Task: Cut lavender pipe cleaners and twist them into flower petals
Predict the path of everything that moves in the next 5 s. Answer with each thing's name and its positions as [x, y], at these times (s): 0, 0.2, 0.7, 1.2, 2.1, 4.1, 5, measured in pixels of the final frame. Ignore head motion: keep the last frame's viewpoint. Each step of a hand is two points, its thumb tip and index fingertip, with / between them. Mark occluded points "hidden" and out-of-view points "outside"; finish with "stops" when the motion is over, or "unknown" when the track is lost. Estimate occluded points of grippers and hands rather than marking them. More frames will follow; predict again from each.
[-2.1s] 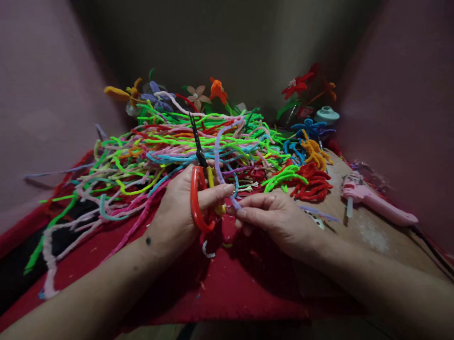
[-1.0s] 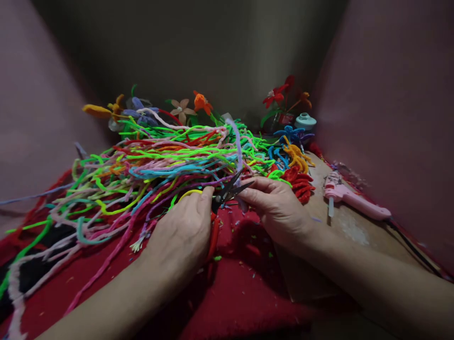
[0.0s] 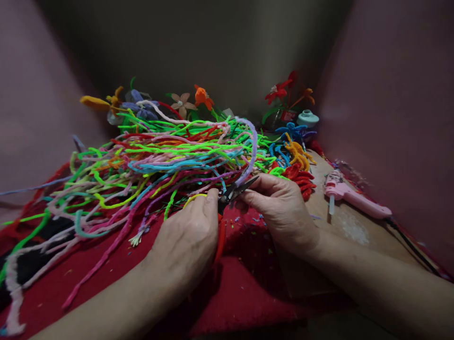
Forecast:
scissors with red and yellow handles: [222, 202] [223, 203] [223, 203] [223, 205] [221, 206] hidden [206, 193]
lavender pipe cleaner: [240, 182] [240, 182] [240, 182] [248, 180] [245, 182] [235, 204] [230, 203]
right hand: [237, 191]/[239, 198] [235, 192]/[238, 198] [238, 193]/[239, 190] [253, 165]/[254, 167] [248, 170]/[253, 175] [233, 192]/[243, 200] [229, 205]/[231, 200]

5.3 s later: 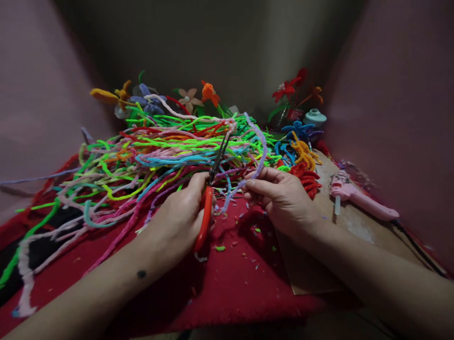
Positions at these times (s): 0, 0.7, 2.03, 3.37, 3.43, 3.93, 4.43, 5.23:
scissors with red and yellow handles: [210, 187] [224, 200] hidden [215, 187] [216, 186] [208, 183] [229, 210] [229, 210]
lavender pipe cleaner: [243, 184] [250, 178] [246, 179] [237, 200] [237, 201] [246, 182] [239, 182] [230, 184]
left hand: [216, 205]/[221, 186] [211, 213]/[218, 195] unknown
right hand: [245, 182]/[248, 179] [248, 180]/[253, 176] [249, 179]/[253, 177] [236, 194]/[235, 198] [235, 194]/[236, 198] [264, 155]/[263, 164] [257, 167]/[256, 169] [275, 146]/[264, 152]

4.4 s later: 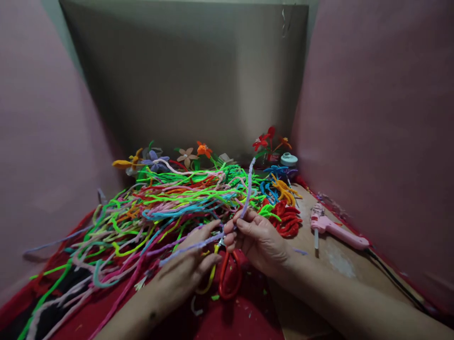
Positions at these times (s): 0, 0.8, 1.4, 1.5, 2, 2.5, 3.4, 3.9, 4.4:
lavender pipe cleaner: [225, 233] [220, 234] [231, 248] [233, 238] [233, 200] [218, 203] [215, 203] [222, 201] [230, 192]
right hand: [236, 221]/[238, 220] [250, 200]/[245, 203] [249, 201]/[245, 201] [249, 203]/[245, 202] [236, 223]/[232, 228] [239, 222]/[233, 221] [235, 226]/[228, 230] [232, 231]/[234, 231] [232, 215]/[238, 221]

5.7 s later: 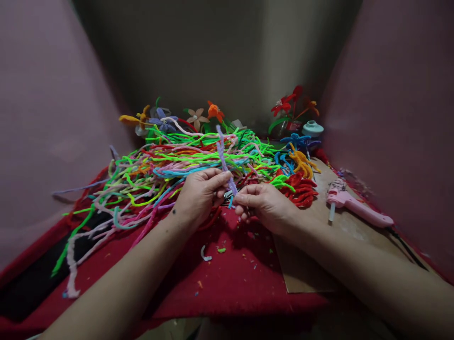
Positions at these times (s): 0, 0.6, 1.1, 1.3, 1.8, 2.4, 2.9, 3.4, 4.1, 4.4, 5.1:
lavender pipe cleaner: [226, 170] [232, 174] [230, 177] [233, 174] [226, 179] [232, 188] [231, 196] [235, 198] [237, 192] [234, 198] [236, 205]
left hand: [234, 174]/[227, 182] [242, 183]/[235, 185] [241, 186]/[237, 187] [242, 189]/[239, 188] [237, 197]/[242, 194] [236, 206]/[227, 215] [231, 201]/[233, 190] [240, 201]/[234, 208] [227, 201]/[235, 200] [231, 201]/[230, 209] [238, 197]/[234, 202]
right hand: [232, 199]/[238, 204] [236, 194]/[235, 197] [238, 191]/[241, 195] [238, 190]/[241, 195] [238, 196]/[242, 201] [236, 209]/[238, 218] [239, 198]/[238, 204] [242, 204]/[238, 213] [237, 202]/[240, 211] [246, 191]/[240, 188] [232, 206]/[231, 217]

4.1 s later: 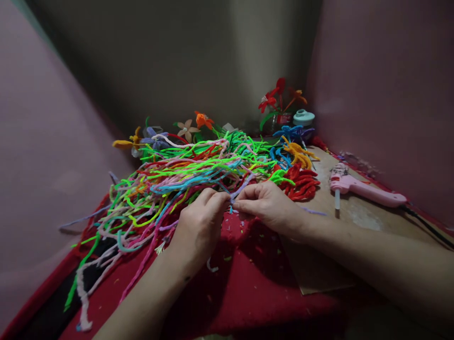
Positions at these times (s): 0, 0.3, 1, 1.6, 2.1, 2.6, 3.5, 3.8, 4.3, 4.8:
lavender pipe cleaner: [233, 196] [231, 203] [233, 210] [234, 212] [231, 217] [233, 218] [236, 196] [238, 199] [238, 193] [238, 192]
left hand: [224, 207]/[232, 204] [227, 206]/[228, 215] [233, 201]/[231, 207] [232, 195]/[228, 205] [231, 194]/[227, 205] [233, 197]/[231, 206] [242, 207]/[240, 210] [244, 211]/[241, 216] [245, 207]/[244, 215] [241, 207]/[243, 208]
right hand: [234, 206]/[239, 215] [239, 194]/[233, 192] [229, 212]/[230, 223] [228, 216]/[231, 228] [225, 205]/[225, 222] [228, 217]/[233, 223] [233, 199]/[237, 204] [232, 195]/[235, 202] [233, 194]/[237, 204] [235, 200]/[240, 208]

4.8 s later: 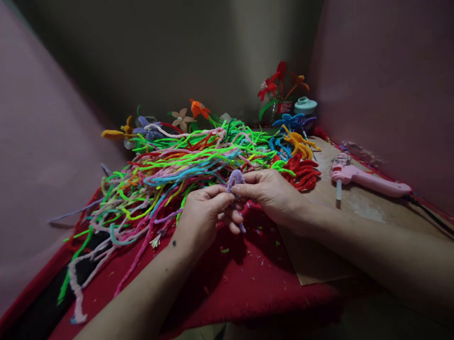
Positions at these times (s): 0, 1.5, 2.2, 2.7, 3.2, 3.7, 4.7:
lavender pipe cleaner: [235, 183] [246, 183] [246, 188] [239, 189] [239, 188] [243, 187] [237, 186]
left hand: [238, 198]/[240, 200] [240, 206]/[249, 200] [236, 206]/[246, 200] [235, 209]/[237, 210] [246, 215]/[247, 212] [240, 207]/[246, 200] [246, 198]/[246, 188]
right hand: [231, 191]/[237, 200] [240, 169]/[241, 174] [232, 183]/[239, 191] [231, 190]/[237, 198] [231, 191]/[233, 196] [228, 189]/[238, 199] [231, 183]/[232, 189]

